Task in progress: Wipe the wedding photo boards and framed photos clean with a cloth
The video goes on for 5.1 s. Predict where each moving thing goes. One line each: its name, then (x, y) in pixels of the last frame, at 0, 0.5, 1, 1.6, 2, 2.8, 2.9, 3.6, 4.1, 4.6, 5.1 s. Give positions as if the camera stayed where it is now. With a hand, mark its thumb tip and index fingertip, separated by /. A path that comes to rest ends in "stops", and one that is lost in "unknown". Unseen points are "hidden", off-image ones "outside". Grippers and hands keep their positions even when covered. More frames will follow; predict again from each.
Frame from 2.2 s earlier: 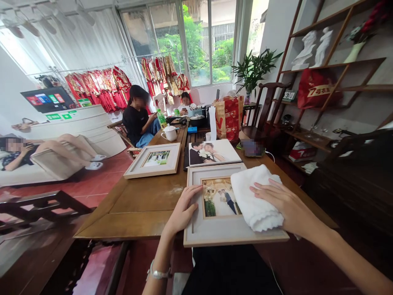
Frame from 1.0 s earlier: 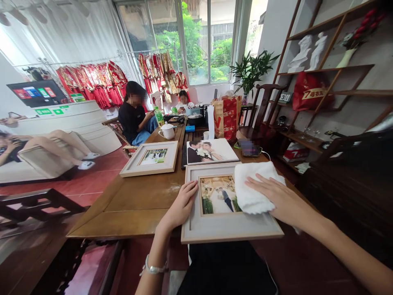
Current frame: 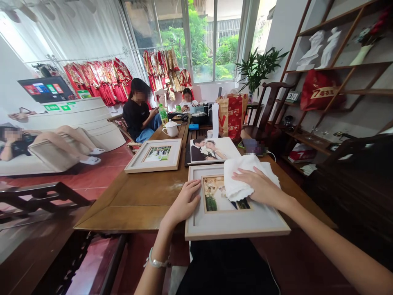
white cleaning cloth: (247, 177) (247, 207) (248, 168) (258, 185) (219, 175) (202, 166) (212, 166) (230, 228) (218, 220) (271, 207) (248, 174)
left hand: (199, 195)/(205, 183) (195, 199)/(206, 182) (193, 200)/(206, 181) (193, 200)/(205, 181) (193, 201)/(204, 181) (194, 200)/(204, 180) (194, 200)/(204, 181) (197, 193)/(201, 177) (196, 191)/(201, 178) (197, 197)/(203, 177) (196, 198)/(203, 178)
right hand: (247, 190)/(231, 179) (251, 222)/(227, 209) (248, 181)/(233, 168) (272, 203)/(247, 186) (230, 189)/(209, 180) (206, 176)/(193, 171) (217, 176)/(205, 170) (248, 261)/(209, 235) (217, 256)/(193, 216) (291, 240)/(251, 208) (256, 193)/(232, 176)

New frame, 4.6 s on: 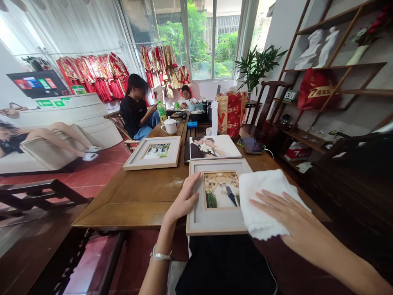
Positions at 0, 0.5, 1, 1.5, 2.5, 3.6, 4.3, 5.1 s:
white cleaning cloth: (270, 202) (248, 171) (260, 187) (240, 194) (247, 209) (280, 209) (225, 213) (251, 211)
right hand: (289, 233)/(250, 203) (255, 189)/(232, 173) (281, 204)/(253, 186) (258, 214)/(222, 198) (273, 235)/(229, 213) (292, 239)/(251, 211) (231, 238)/(205, 214) (261, 247)/(221, 214)

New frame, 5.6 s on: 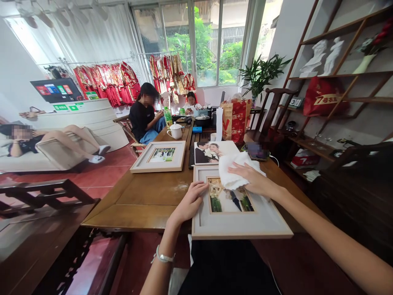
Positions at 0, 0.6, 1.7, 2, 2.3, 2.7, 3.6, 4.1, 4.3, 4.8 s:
white cleaning cloth: (239, 170) (231, 172) (255, 186) (250, 177) (254, 226) (258, 182) (261, 180) (241, 232) (276, 220) (247, 169)
right hand: (246, 183)/(226, 173) (237, 186)/(220, 173) (276, 203)/(247, 189) (258, 197)/(234, 180) (294, 250)/(241, 227) (274, 200)/(246, 183) (269, 198)/(246, 180) (270, 272)/(217, 240) (297, 253)/(250, 224) (253, 183)/(238, 170)

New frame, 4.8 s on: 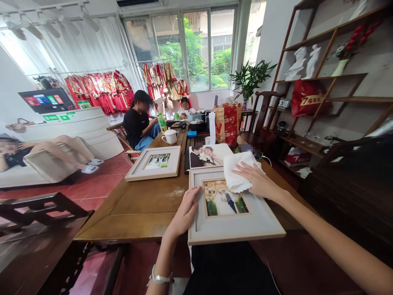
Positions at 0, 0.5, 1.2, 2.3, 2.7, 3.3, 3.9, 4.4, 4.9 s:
white cleaning cloth: (241, 171) (267, 219) (223, 220) (229, 181) (222, 173) (227, 172) (221, 198) (265, 197) (250, 179)
left hand: (196, 203)/(203, 188) (196, 203)/(203, 189) (197, 201)/(201, 187) (197, 200)/(203, 189) (197, 200)/(207, 192) (197, 201)/(208, 196) (197, 200)/(201, 185) (196, 201)/(206, 193) (196, 201)/(207, 193)
right hand: (248, 185)/(233, 172) (283, 239)/(253, 216) (217, 250)/(197, 216) (239, 197)/(213, 186) (226, 186)/(211, 175) (232, 185)/(221, 178) (225, 222)/(201, 199) (275, 221)/(244, 201) (258, 199)/(236, 182)

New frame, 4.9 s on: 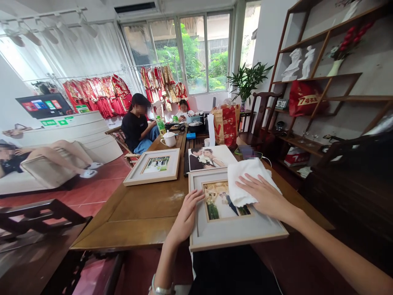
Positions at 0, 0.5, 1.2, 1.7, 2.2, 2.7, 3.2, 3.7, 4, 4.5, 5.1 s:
white cleaning cloth: (251, 181) (263, 201) (256, 223) (243, 177) (254, 223) (227, 224) (260, 200) (243, 177) (261, 221) (238, 175) (271, 210)
right hand: (259, 201)/(237, 184) (281, 227)/(248, 203) (288, 256)/(238, 230) (243, 192)/(227, 176) (281, 251)/(235, 227) (237, 261)/(201, 223) (280, 227)/(246, 202) (251, 194)/(229, 180) (292, 251)/(245, 226) (248, 191)/(228, 174) (297, 237)/(257, 212)

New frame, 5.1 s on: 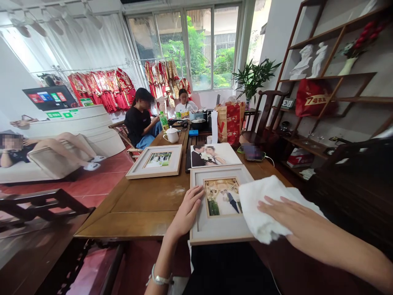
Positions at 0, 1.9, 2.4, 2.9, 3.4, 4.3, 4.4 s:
white cleaning cloth: (271, 208) hidden (216, 176) (244, 167) (260, 212) (247, 215) (261, 217)

